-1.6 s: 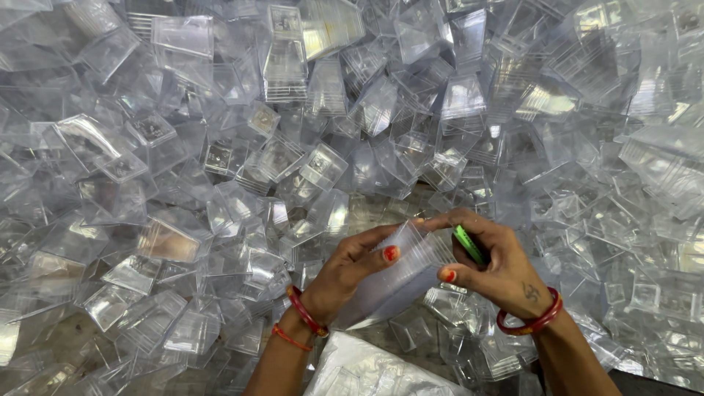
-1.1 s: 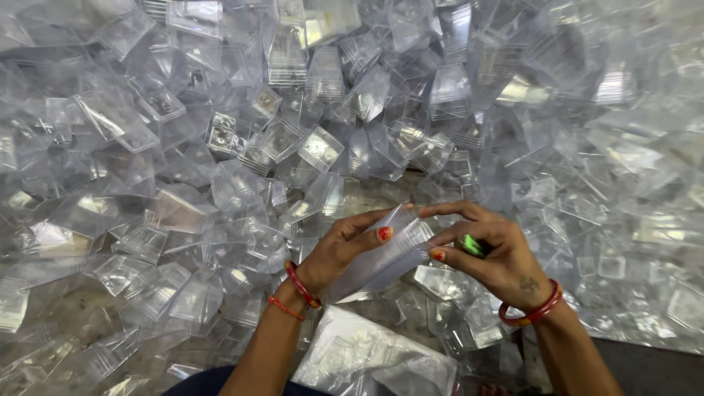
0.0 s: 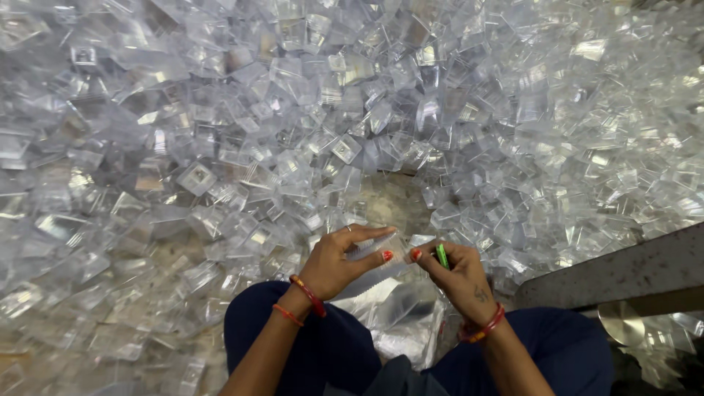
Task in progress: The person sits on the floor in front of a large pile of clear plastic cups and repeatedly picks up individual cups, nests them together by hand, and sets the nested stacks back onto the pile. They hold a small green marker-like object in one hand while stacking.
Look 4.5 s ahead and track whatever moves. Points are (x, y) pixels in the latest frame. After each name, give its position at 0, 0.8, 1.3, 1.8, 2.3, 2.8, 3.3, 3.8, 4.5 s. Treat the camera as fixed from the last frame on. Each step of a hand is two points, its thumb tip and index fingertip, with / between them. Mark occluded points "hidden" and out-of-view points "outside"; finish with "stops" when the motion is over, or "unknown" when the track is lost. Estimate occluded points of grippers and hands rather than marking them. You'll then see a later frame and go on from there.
tall stack of clear plastic cups: (368, 267) (214, 302) (229, 289) (239, 289) (294, 271) (369, 307) (388, 333) (392, 333) (433, 286)
green craft knife: (442, 257) (461, 327) (450, 252) (402, 241) (434, 196) (420, 242) (436, 292) (449, 306) (460, 308)
left hand: (385, 260)/(390, 231) (205, 268)/(236, 267) (232, 254)/(272, 263) (227, 256)/(264, 256) (277, 241)/(311, 226) (352, 268)/(374, 246) (372, 288)/(403, 269) (377, 295)/(402, 275) (418, 281)/(401, 242)
right hand: (420, 254)/(414, 259) (449, 283)/(449, 297) (433, 252)/(429, 254) (391, 250)/(398, 235) (412, 204)/(410, 200) (415, 249)/(395, 248) (432, 300)/(423, 291) (436, 310)/(428, 311) (425, 315)/(451, 241)

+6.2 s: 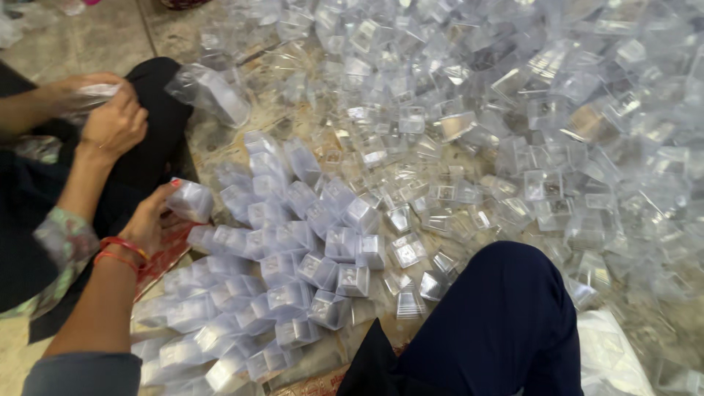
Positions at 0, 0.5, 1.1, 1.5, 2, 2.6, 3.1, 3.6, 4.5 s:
white packet of plastic bags: (605, 358) (605, 358) (605, 358) (605, 358) (605, 358) (605, 358) (605, 358) (605, 358) outside

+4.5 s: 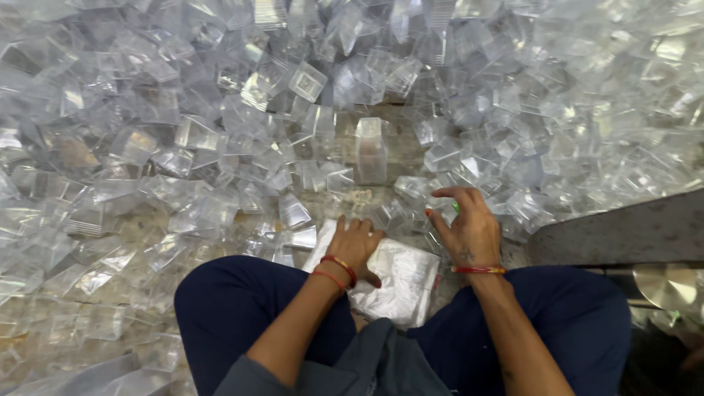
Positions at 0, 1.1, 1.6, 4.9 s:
green craft knife: (456, 206) outside outside hidden
white packet of plastic bags: (380, 273) (347, 236) (387, 259) hidden
white bag with red and green print: hidden outside outside (326, 369)
left hand: (376, 283)/(381, 235) (325, 231)/(321, 207) (356, 247)/(349, 215) (289, 291)/(271, 262)
right hand: (429, 212)/(438, 193) outside outside (566, 184)/(561, 154)

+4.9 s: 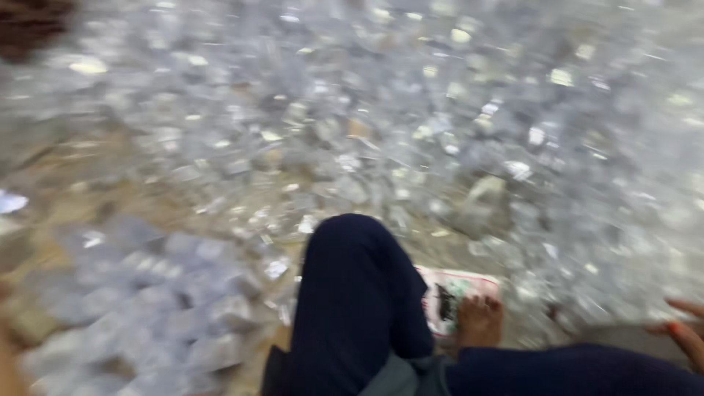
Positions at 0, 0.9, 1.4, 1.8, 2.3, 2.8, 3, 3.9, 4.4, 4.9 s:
green craft knife: hidden hidden (663, 385) outside outside (673, 388) (670, 392) (622, 383) (598, 394) (551, 331)
white bag with red and green print: (453, 299) (453, 299) (453, 299) (463, 343) (428, 322) (445, 334) (431, 333) hidden hidden hidden
left hand: (410, 276)/(406, 249) (545, 350)/(545, 328) (408, 244)/(416, 240) (482, 325)/(487, 326) (494, 374)/(504, 365) (441, 369)/(436, 341) (405, 384)/(409, 371) (441, 324)/(439, 315) (466, 339)/(460, 330) (455, 317)/(456, 303)
right hand: (649, 316)/(647, 291) outside (637, 340)/(655, 325) (665, 362)/(681, 351) (645, 378)/(666, 351) (657, 346)/(670, 340) (658, 345)/(666, 340) (592, 337)/(606, 323) (570, 342)/(579, 326) (526, 301)/(533, 282)

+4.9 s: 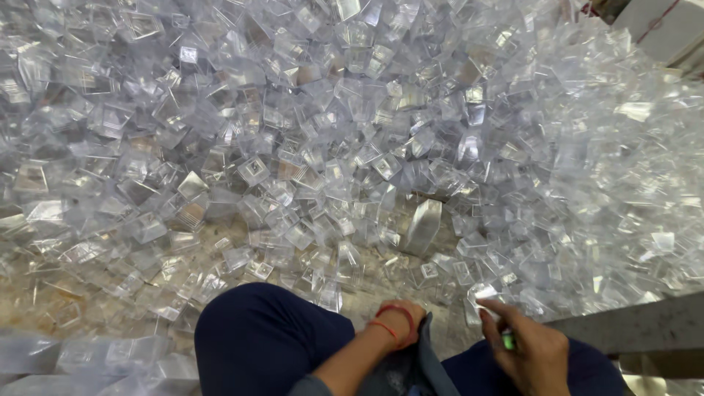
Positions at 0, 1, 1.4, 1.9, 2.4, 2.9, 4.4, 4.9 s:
green craft knife: (508, 341) (485, 234) (481, 232) (444, 254) (435, 266) (424, 279) (430, 277) (413, 282)
clear plastic cup: hidden hidden (362, 205) (383, 273) (396, 265) (401, 264) (394, 263) (387, 281)
left hand: (419, 338)/(417, 322) (359, 223)/(375, 201) (373, 223)/(377, 205) (370, 251)/(390, 254) (392, 264)/(393, 250) (406, 268)/(404, 243) (386, 248)/(395, 244) (378, 253)/(390, 265)
right hand: (481, 315)/(484, 295) (482, 247)/(486, 213) (482, 238)/(480, 220) (445, 259)/(443, 246) (426, 269)/(413, 279) (409, 277)/(407, 277) (410, 293)/(427, 293) (393, 297)/(405, 271)

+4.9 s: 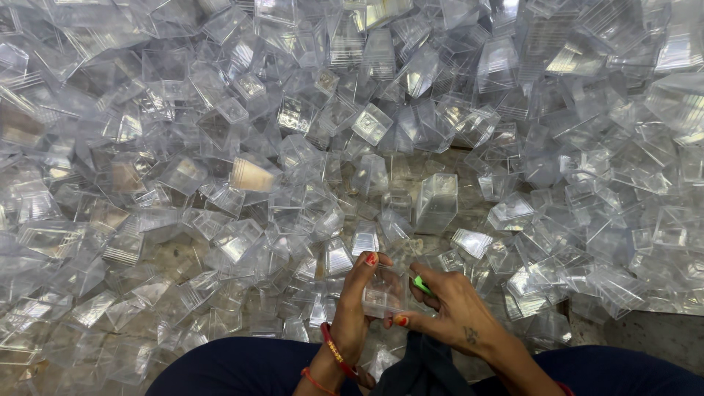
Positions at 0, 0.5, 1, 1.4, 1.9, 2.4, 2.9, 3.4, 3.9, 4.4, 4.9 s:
green craft knife: (421, 286) (422, 304) (424, 286) (419, 291) (418, 299) (435, 273) (429, 258) (448, 259) (476, 255) (445, 272) (452, 257)
clear plastic cup: (385, 291) (387, 285) (386, 298) (386, 300) (384, 299) (341, 274) (342, 267) (353, 268) (378, 272) (366, 271) (375, 277)
clear plastic cup: hidden hidden hidden hidden hidden hidden (408, 259) (401, 257) (402, 256) (369, 271) (378, 277)
left hand: (365, 258)/(388, 264) (361, 255)/(386, 262) (353, 254)/(392, 272) (358, 255)/(394, 269) (353, 255)/(386, 268) (301, 246)/(348, 246) (300, 244)/(337, 234) (316, 240)/(347, 234) (367, 250)/(374, 238) (340, 239)/(366, 243) (348, 246)/(381, 248)
right hand: (394, 317)/(411, 267) (403, 310)/(415, 312) (401, 322)/(423, 294) (398, 328)/(417, 296) (396, 321)/(411, 301) (412, 276)/(419, 285) (415, 263)/(423, 255) (422, 261)/(416, 261) (438, 251)/(432, 237) (429, 282)/(437, 273) (434, 260)/(427, 257)

